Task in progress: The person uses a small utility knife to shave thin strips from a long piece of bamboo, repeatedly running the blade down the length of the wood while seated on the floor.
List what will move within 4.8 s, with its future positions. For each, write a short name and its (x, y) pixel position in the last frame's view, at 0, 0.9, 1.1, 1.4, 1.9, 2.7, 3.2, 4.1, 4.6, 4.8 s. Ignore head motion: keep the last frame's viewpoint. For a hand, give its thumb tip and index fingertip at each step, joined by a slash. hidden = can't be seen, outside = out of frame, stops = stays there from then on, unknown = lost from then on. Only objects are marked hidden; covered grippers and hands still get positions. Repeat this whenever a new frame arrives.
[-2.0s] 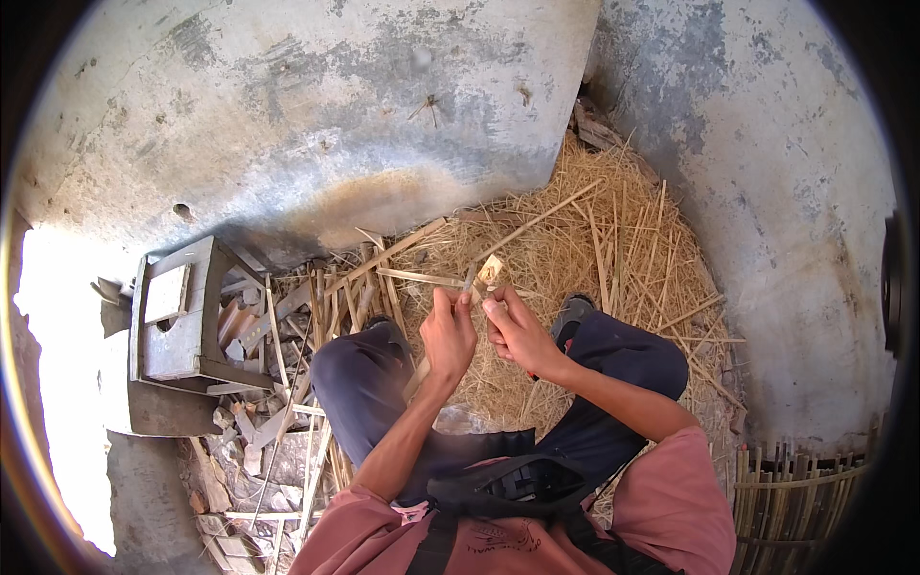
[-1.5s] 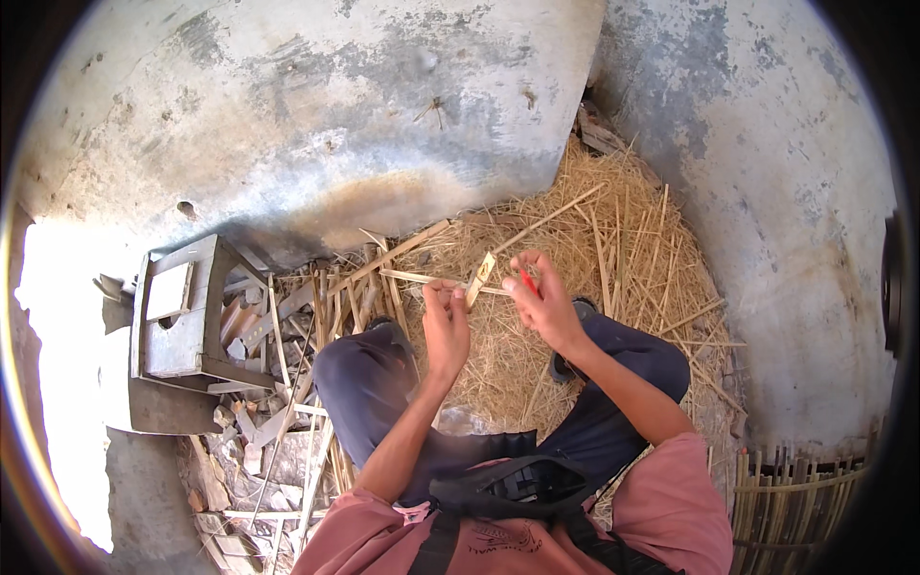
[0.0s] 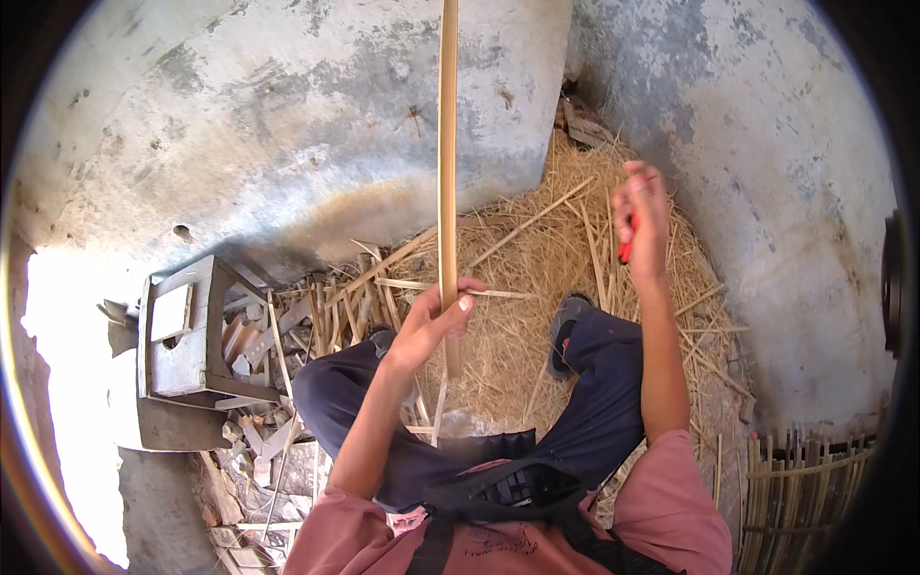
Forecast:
long bamboo strip: (448, 165) (523, 156) (505, 151) (449, 147) (486, 149) (476, 150) (474, 150) (495, 150) (530, 179) (535, 186)
red utility knife: (628, 237) (556, 202) (540, 202) (500, 226) (493, 281) (484, 287) (485, 282) (504, 249) (553, 196) (563, 187)
left hand: (474, 298)/(483, 286) (494, 300)/(499, 293) (472, 285)/(494, 289) (460, 282)/(468, 256) (498, 312)/(481, 276) (497, 316)/(481, 287) (496, 309)/(477, 298) (500, 317)/(466, 318) (516, 335)/(483, 333) (519, 341)/(486, 335)
right hand: (633, 182)/(629, 167) (511, 209)/(514, 198) (503, 203)/(507, 183) (488, 238)/(493, 223) (476, 299)/(486, 274) (477, 304)/(476, 280) (478, 301)/(478, 273) (496, 257)/(502, 241) (543, 200)/(549, 194) (555, 187)/(560, 183)

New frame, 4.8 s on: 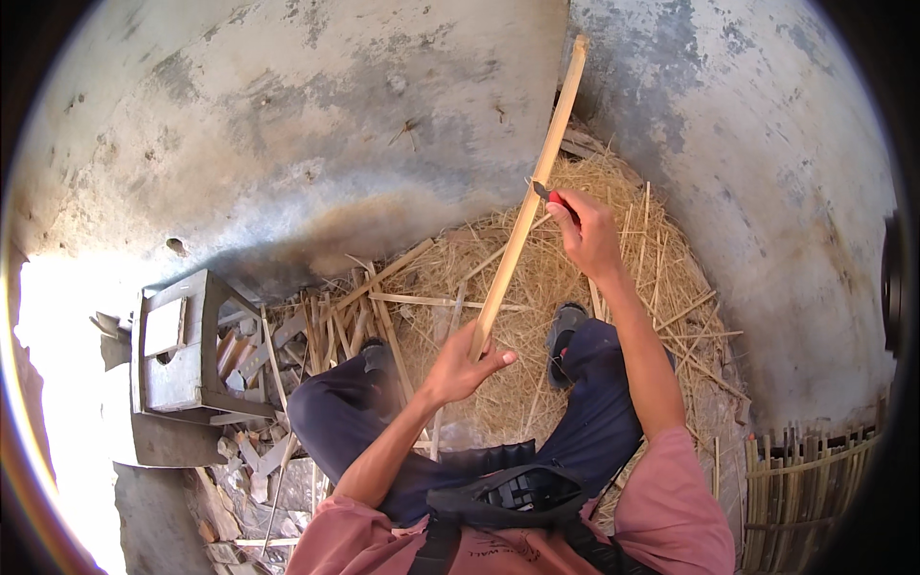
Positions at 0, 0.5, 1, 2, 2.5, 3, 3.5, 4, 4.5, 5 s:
long bamboo strip: (532, 201) (570, 246) (542, 215) (554, 198) (524, 195) (496, 205) (494, 207) (496, 207) (491, 204) (500, 210)
red utility knife: (559, 203) (627, 171) (633, 257) (566, 237) (532, 264) (492, 309) (488, 308) (488, 306) (490, 299) (507, 278)
left hand: (518, 354)/(485, 350) (522, 390)/(494, 382) (504, 353)/(484, 357) (492, 333)/(493, 343) (477, 323)/(491, 322) (484, 325)/(475, 316) (482, 321)/(472, 315) (480, 320)/(469, 316) (481, 312)/(471, 315) (482, 316)/(472, 327)
right hand: (552, 203)/(556, 198) (621, 169)/(619, 171) (602, 212)/(598, 212) (533, 236)/(530, 226) (501, 270)/(512, 265) (483, 319)/(489, 305) (480, 321)/(485, 306) (475, 320)/(486, 303) (479, 312)/(488, 295) (490, 286)/(502, 276)

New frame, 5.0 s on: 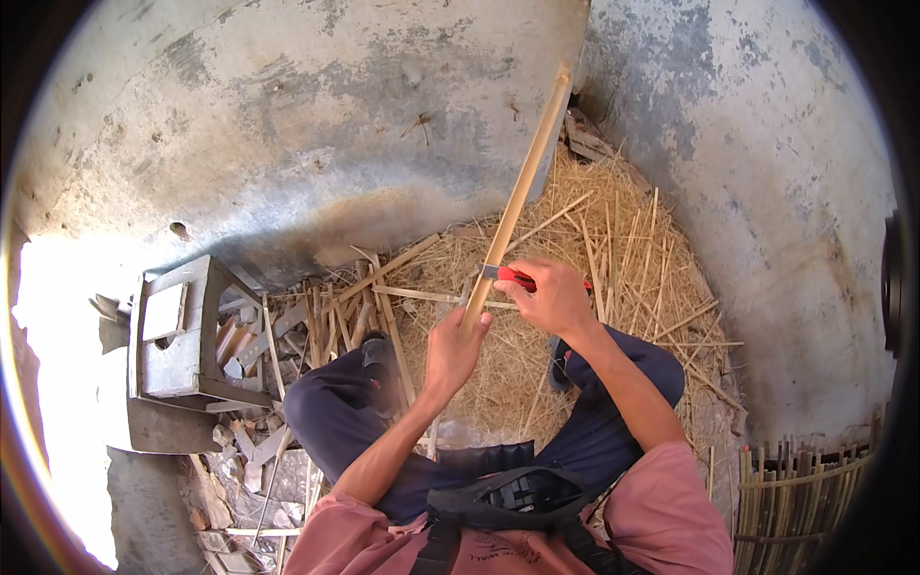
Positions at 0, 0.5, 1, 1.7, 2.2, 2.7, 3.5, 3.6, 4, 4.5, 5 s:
long bamboo strip: (513, 208) (521, 209) (527, 208) (537, 208) (531, 206) (534, 204) (513, 221) (507, 226) (521, 218) (525, 224) (522, 252)
red utility knife: (517, 277) (527, 265) (535, 259) (544, 261) (541, 272) (543, 254) (514, 278) (513, 275) (536, 264) (526, 274) (507, 291)
left hand: (490, 314)/(478, 325) (491, 313)/(480, 319) (495, 311)/(483, 324) (488, 315)/(485, 320) (477, 310)/(484, 317) (478, 312)/(485, 318) (497, 325)/(480, 331) (489, 315)/(480, 328) (490, 314)/(477, 326) (476, 304)/(468, 296) (459, 300)/(452, 299)
right hand: (500, 285)/(512, 275) (509, 274)/(521, 265) (516, 268)/(527, 258) (526, 269)/(529, 262) (534, 273)/(525, 278) (546, 251)/(540, 265) (505, 270)/(505, 284) (505, 267)/(506, 281) (512, 256)/(518, 270) (494, 277)/(505, 284) (498, 294)/(500, 302)

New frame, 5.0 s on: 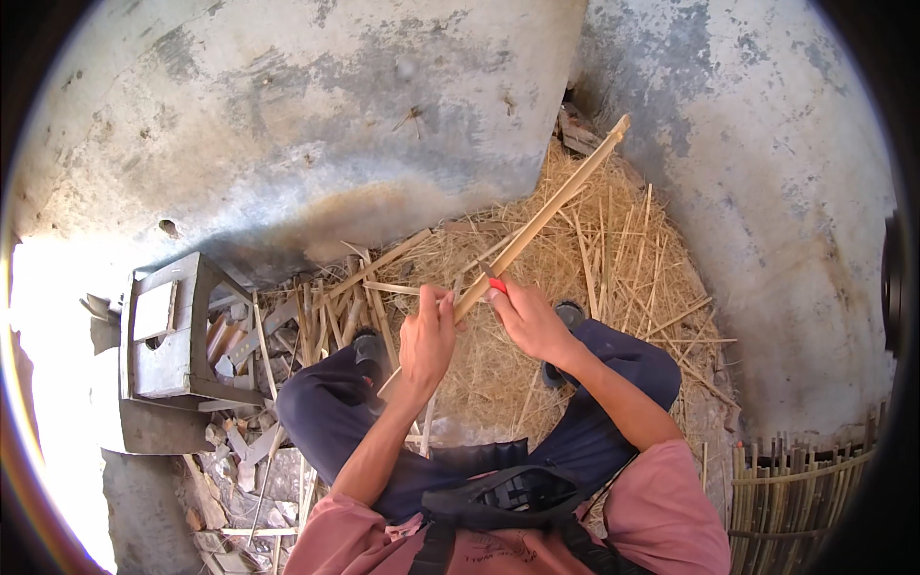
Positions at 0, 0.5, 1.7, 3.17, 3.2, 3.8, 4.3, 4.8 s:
long bamboo strip: (515, 249) (517, 257) (516, 260) (501, 238) (500, 239) (500, 256) (519, 230) (512, 202)
red utility knife: (500, 289) (490, 317) (517, 318) (477, 314) (476, 314) (482, 310) (538, 257) (503, 284)
left hand: (451, 298)/(443, 296) (453, 300)/(444, 303) (462, 302)/(451, 306) (446, 300)/(440, 304) (446, 300)/(439, 304) (449, 297)/(444, 303) (465, 299)/(464, 295) (457, 297)/(474, 303)
right hand: (491, 291)/(493, 299) (479, 313)/(493, 329) (503, 303)/(516, 319) (473, 324)/(480, 311) (472, 324)/(479, 310) (475, 312)/(481, 307) (529, 258)/(518, 268) (489, 292)/(499, 277)

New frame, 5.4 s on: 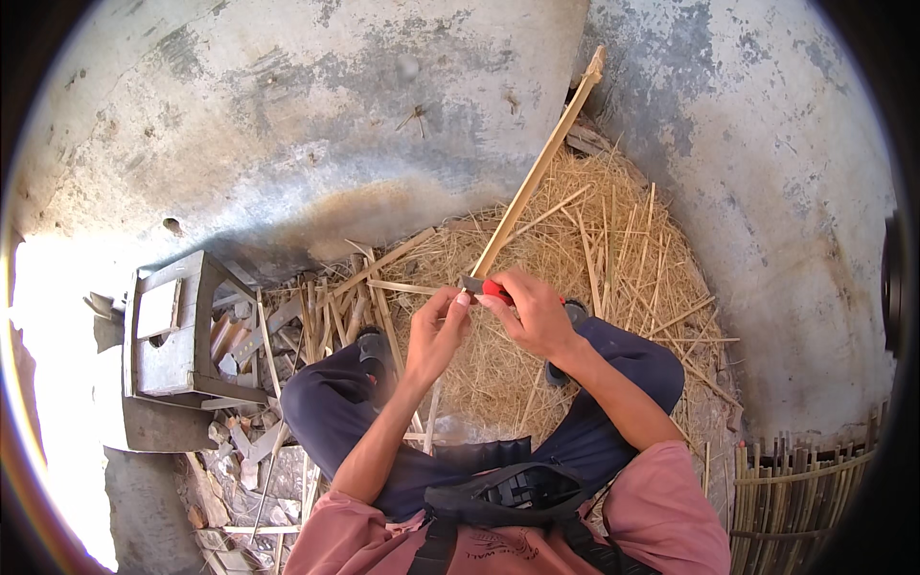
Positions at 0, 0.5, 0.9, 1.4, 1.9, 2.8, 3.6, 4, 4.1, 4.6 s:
long bamboo strip: (519, 203) (514, 210) (514, 212) (511, 214) (515, 216) (519, 217) (518, 218) (509, 220) (508, 220) (497, 220)

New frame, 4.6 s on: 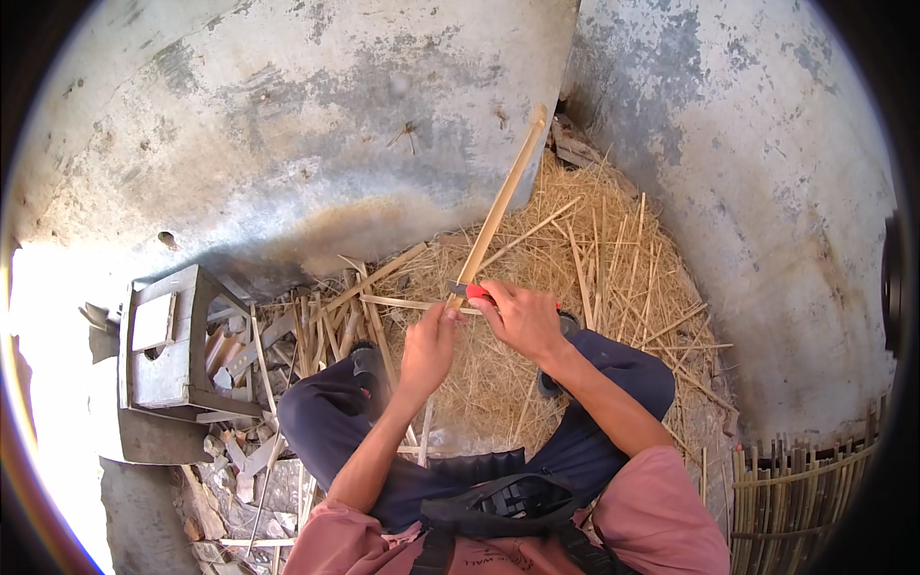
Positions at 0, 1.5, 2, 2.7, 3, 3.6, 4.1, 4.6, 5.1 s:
red utility knife: (479, 292) (476, 298) (516, 252) (476, 302) (477, 297) stops
left hand: (451, 310)/(456, 318) (455, 318)/(462, 326) (457, 323)/(467, 338) (456, 322)/(463, 323) (458, 323)/(464, 324) (456, 319)/(459, 321) (453, 316)/(451, 316) (455, 316)/(464, 323) (452, 316)/(461, 326)
right hand: (475, 302)/(487, 289) (474, 308)/(482, 294) (506, 262)/(515, 258) (476, 312)/(480, 303) (476, 307)/(481, 297) (476, 297)/(484, 289) stops

